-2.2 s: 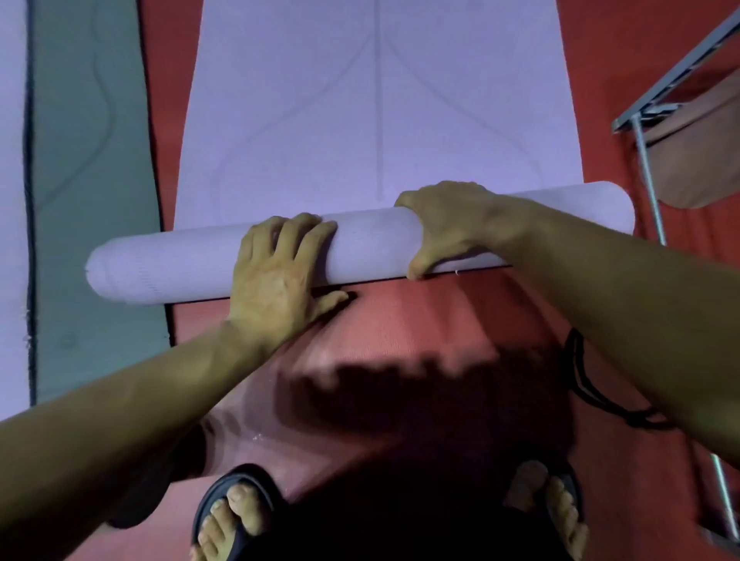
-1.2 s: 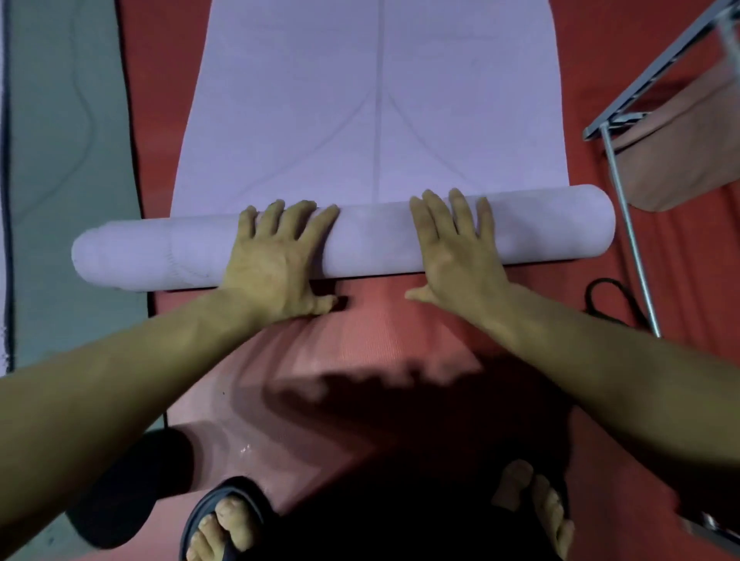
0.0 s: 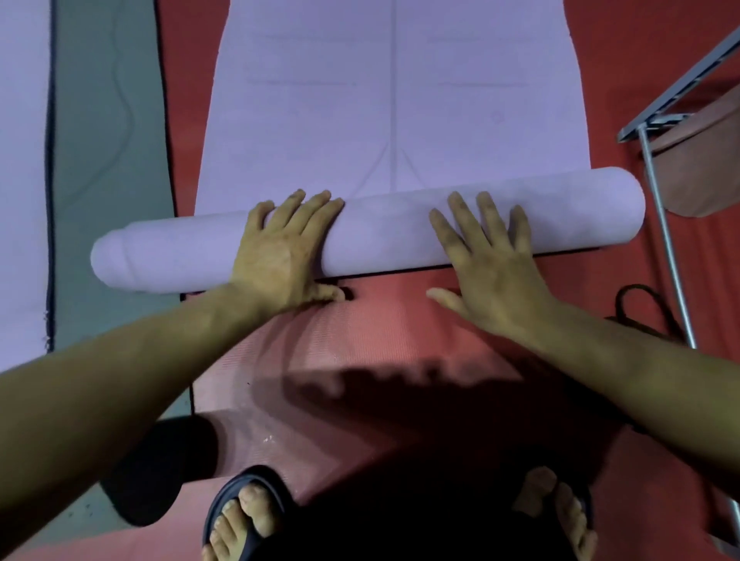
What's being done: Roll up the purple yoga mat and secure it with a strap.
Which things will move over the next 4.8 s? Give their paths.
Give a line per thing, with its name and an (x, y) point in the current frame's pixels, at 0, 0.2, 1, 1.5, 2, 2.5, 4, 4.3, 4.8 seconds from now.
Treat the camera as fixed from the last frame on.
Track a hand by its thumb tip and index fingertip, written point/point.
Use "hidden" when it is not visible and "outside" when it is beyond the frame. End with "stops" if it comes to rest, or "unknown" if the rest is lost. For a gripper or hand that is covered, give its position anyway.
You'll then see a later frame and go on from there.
purple yoga mat: (382, 222) (380, 206) (388, 260) (384, 209) (383, 215) (384, 275) (383, 256) (381, 213) (381, 234)
left hand: (345, 303)/(331, 206) (337, 270)/(331, 171) (341, 312)/(338, 258) (339, 274)/(324, 191) (338, 280)/(322, 189) (336, 340)/(324, 254) (335, 312)/(333, 229) (335, 296)/(326, 187) (337, 295)/(332, 203)
right hand: (431, 283)/(441, 213) (430, 264)/(433, 172) (439, 304)/(408, 215) (430, 232)/(438, 179) (425, 267)/(429, 178) (427, 330)/(413, 240) (430, 300)/(416, 209) (426, 199)/(422, 172) (433, 271)/(418, 184)

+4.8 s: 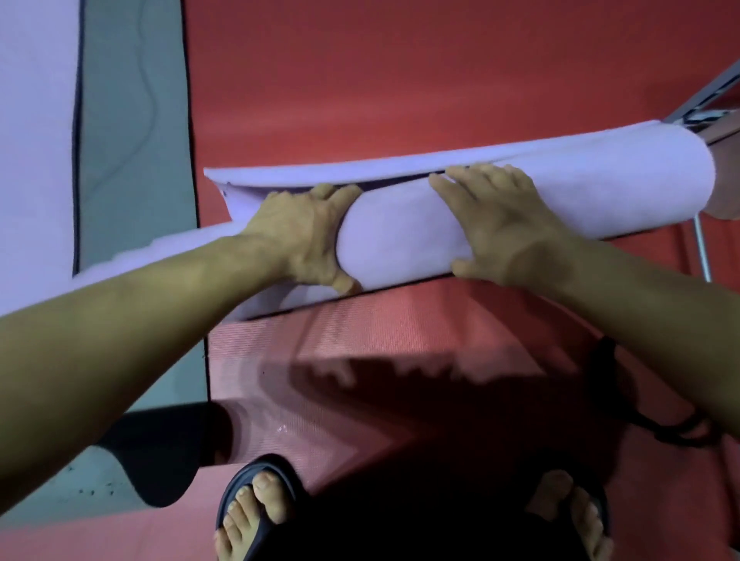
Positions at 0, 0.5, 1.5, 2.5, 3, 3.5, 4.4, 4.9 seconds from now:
purple yoga mat: (402, 229) (396, 258) (414, 248) hidden hidden hidden hidden hidden
left hand: (356, 289)/(353, 196) (346, 275)/(331, 228) (321, 243)/(296, 227) unknown
right hand: (454, 268)/(441, 178) (448, 245)/(424, 219) (515, 185)/(475, 246) unknown

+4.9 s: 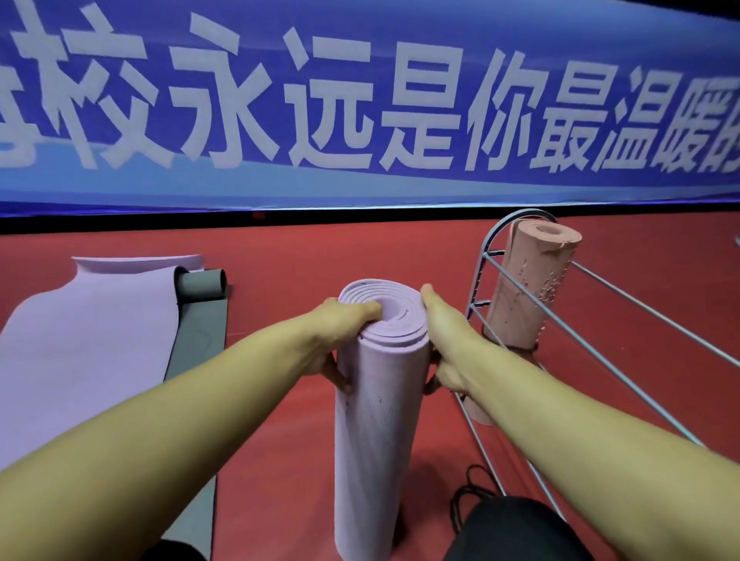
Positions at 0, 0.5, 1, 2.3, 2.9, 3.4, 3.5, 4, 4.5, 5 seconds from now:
purple yoga mat: (377, 419) (368, 413) (380, 351) (438, 424) (382, 357) (350, 418) (351, 421) (340, 404) (343, 384) (343, 384)
black elastic strap: hidden hidden (481, 471) (482, 521) (471, 403) (319, 286) (315, 296) (335, 303) (344, 325) (341, 413)
left hand: (384, 316)/(378, 318) (354, 310)/(350, 310) (388, 351)/(354, 281) (479, 432)/(473, 391) (390, 351)/(385, 319) (331, 340)/(273, 286) (332, 338)/(305, 289) (335, 294)/(325, 298) (313, 314)/(311, 321) (290, 442)/(296, 415)
right hand: (424, 288)/(399, 316) (370, 300)/(372, 316) (384, 346)/(383, 315) (477, 538)/(471, 537) (469, 398)/(474, 397) (360, 287)/(357, 285) (353, 290)/(349, 289) (334, 356)/(361, 325) (373, 338)/(407, 330) (391, 431)/(404, 410)

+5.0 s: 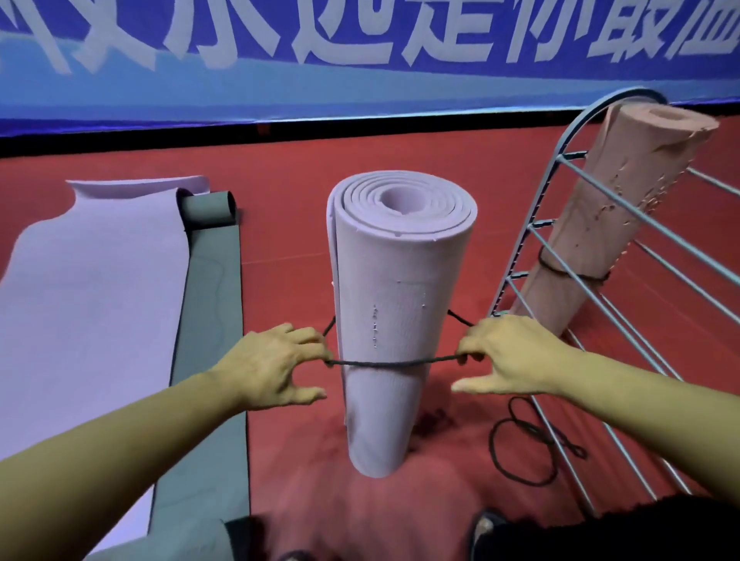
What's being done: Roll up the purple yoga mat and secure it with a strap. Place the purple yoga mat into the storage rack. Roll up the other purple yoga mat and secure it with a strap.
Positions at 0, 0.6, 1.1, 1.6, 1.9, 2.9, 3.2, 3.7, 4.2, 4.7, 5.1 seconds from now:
purple yoga mat: (391, 324) (388, 323) (507, 79) hidden outside outside outside hidden hidden hidden hidden
purple yoga mat: (87, 324) (87, 324) (87, 324) (87, 324) (87, 324) (87, 324) (87, 324) (87, 324) (87, 324) outside outside
black elastic strap: (391, 364) (387, 409) (537, 210) hidden outside outside outside hidden hidden hidden hidden
left hand: (327, 394)/(331, 361) (362, 407)/(351, 330) (452, 198)/(411, 113) unknown
right hand: (451, 384)/(464, 356) (420, 408)/(420, 325) (505, 212)/(515, 118) unknown

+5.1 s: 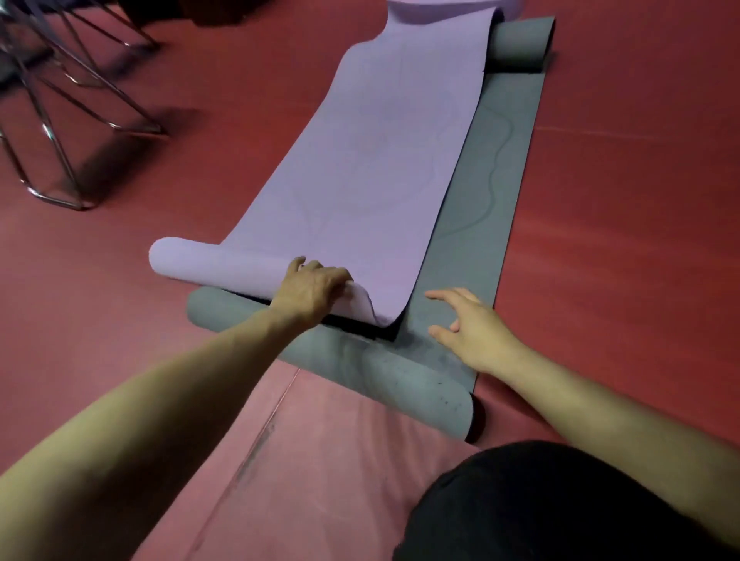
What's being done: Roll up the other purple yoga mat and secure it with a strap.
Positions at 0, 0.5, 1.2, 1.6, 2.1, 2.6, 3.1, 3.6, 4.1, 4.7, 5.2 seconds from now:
purple yoga mat: (364, 191) (321, 10) (388, 85) (383, 109) (424, 161) (470, 191) hidden outside outside outside hidden
left hand: (338, 285)/(342, 287) (430, 55)/outside (403, 222)/(408, 204) (231, 138)/(297, 207) (367, 257)/(378, 262) (442, 283)/(442, 305) unknown
right hand: (429, 331)/(424, 295) outside outside/(619, 32) (637, 68)/(627, 94) (637, 209)/(595, 251) (604, 266)/(599, 299) unknown

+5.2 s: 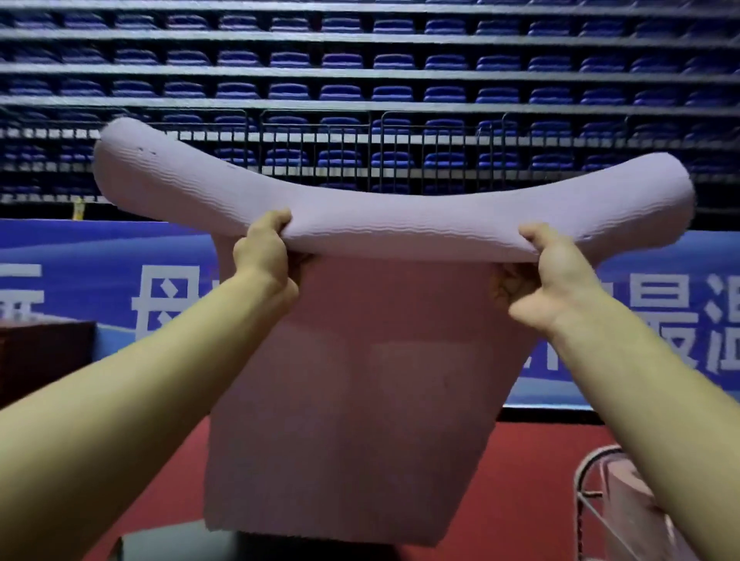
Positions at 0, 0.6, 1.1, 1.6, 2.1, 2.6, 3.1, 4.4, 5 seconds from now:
purple yoga mat: (364, 335) outside (385, 359) (386, 309) outside outside outside outside outside
left hand: (293, 214)/(290, 221) outside (338, 303)/(336, 307) (349, 374)/(354, 381) outside outside outside outside outside
right hand: (511, 228)/(511, 233) outside (435, 290)/(440, 293) (454, 362)/(454, 357) outside outside outside outside outside

